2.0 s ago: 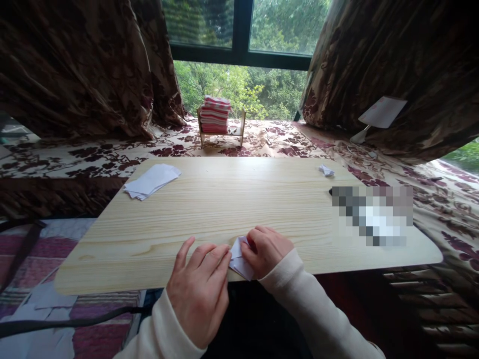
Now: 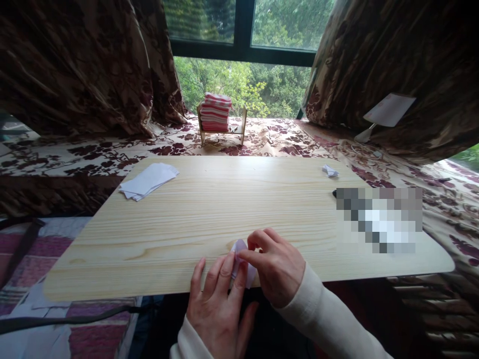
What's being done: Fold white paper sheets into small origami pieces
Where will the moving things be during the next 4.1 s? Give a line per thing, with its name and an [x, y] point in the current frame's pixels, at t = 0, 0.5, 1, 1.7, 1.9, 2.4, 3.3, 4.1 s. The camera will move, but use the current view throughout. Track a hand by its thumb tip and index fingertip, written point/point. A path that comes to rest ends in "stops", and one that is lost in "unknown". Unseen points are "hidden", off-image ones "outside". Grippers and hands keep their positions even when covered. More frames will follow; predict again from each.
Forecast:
right hand: [248, 261]/[237, 259] [247, 263]/[237, 259] [244, 258]/[232, 248] [246, 259]/[235, 252] [246, 258]/[234, 249] [266, 253]/[245, 248] [234, 246]/[240, 253] [242, 250]/[240, 249]

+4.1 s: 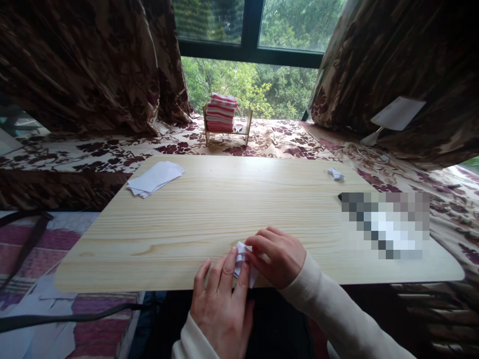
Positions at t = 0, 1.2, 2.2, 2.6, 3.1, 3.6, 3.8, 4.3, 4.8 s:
folded white origami paper: [243, 260] [248, 264] [246, 267] [247, 271] [246, 267] [245, 266] [246, 270] [248, 267] [242, 267]
left hand: [252, 293]/[251, 264] [255, 292]/[253, 264] [241, 272]/[245, 251] [243, 270]/[247, 250] [236, 279]/[248, 264] [236, 279]/[248, 259] [235, 278]/[245, 254] [236, 274]/[243, 261] [231, 242]/[235, 237]
right hand: [247, 250]/[245, 249] [247, 253]/[241, 250] [261, 267]/[246, 255] [262, 268]/[244, 254] [261, 268]/[244, 254] [256, 266]/[248, 253] [256, 267]/[246, 255] [246, 243]/[242, 239] [245, 246]/[242, 245]

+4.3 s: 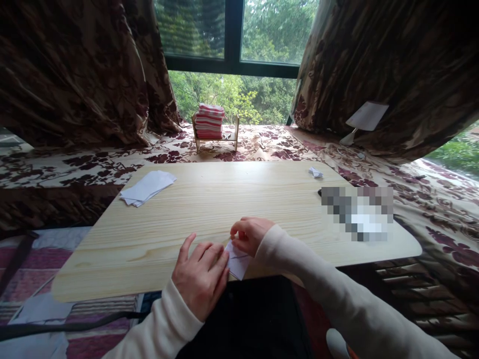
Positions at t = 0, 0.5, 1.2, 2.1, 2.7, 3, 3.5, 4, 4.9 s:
folded white origami paper: [239, 260] [233, 260] [235, 206] [236, 207] [236, 205] [238, 204] [236, 204] [237, 202] [236, 196]
left hand: [228, 266]/[234, 255] [221, 238]/[224, 233] [234, 193]/[233, 202] [233, 196]/[232, 203] [232, 193]/[230, 199] [234, 193]/[232, 199] [233, 193]/[230, 199] [240, 188]/[235, 195] [231, 187]/[229, 191]
right hand: [236, 240]/[233, 237] [235, 242]/[233, 242] [235, 194]/[236, 189] [232, 191]/[235, 198] [235, 188]/[236, 194] [235, 187]/[235, 193] [234, 189]/[233, 192] [238, 186]/[237, 190] [238, 181]/[237, 185]

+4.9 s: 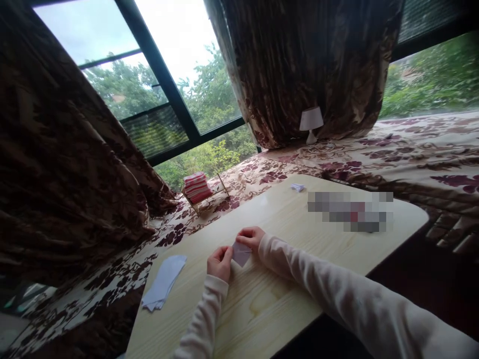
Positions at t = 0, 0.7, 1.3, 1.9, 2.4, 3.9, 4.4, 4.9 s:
folded white origami paper: [241, 253] [240, 264] [237, 258] [239, 265] [236, 266] [235, 263] [240, 268] [236, 262]
left hand: [233, 248]/[234, 251] [235, 255]/[237, 260] [230, 252]/[233, 255] [233, 250]/[234, 256] [231, 250]/[231, 252] [232, 253]/[232, 255] [236, 256]/[235, 261] [232, 253]/[231, 258]
right hand: [236, 240]/[238, 242] [234, 251]/[238, 253] [233, 246]/[238, 253] [232, 256]/[240, 257] [233, 256]/[239, 257] [235, 257]/[238, 257] [234, 253]/[238, 256] [232, 248]/[240, 257]

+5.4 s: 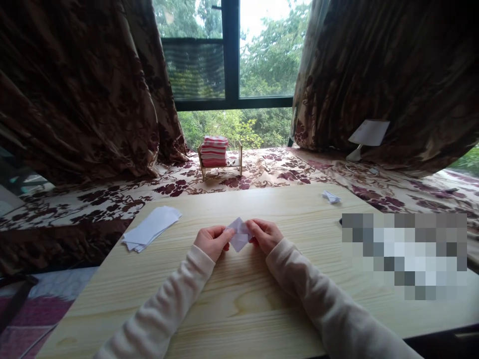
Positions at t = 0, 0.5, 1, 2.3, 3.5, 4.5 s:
left hand: [236, 230]/[236, 237] [231, 224]/[233, 228] [231, 224]/[233, 227] [234, 225]/[235, 230] [238, 231]/[236, 237] [235, 231]/[234, 240]
right hand: [246, 220]/[245, 234] [242, 224]/[238, 228] [238, 237]/[239, 221] [242, 229]/[244, 224] [239, 232]/[241, 233] [243, 235]/[237, 237]

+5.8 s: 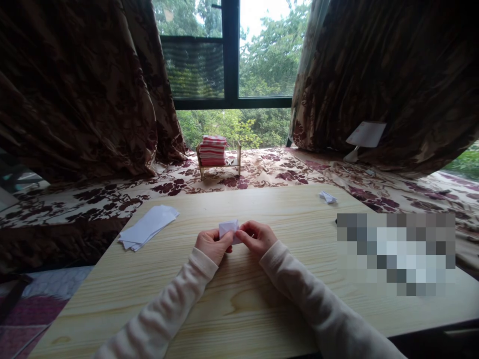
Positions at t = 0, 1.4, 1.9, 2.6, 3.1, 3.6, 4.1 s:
left hand: [234, 232]/[234, 241] [227, 225]/[227, 225] [230, 226]/[228, 228] [233, 228]/[233, 228] [236, 230]/[235, 232] stops
right hand: [236, 233]/[240, 237] [235, 241]/[236, 224] [236, 234]/[233, 232] [238, 231]/[237, 234] [239, 231]/[240, 235] [239, 224]/[237, 228] [240, 222]/[244, 237]

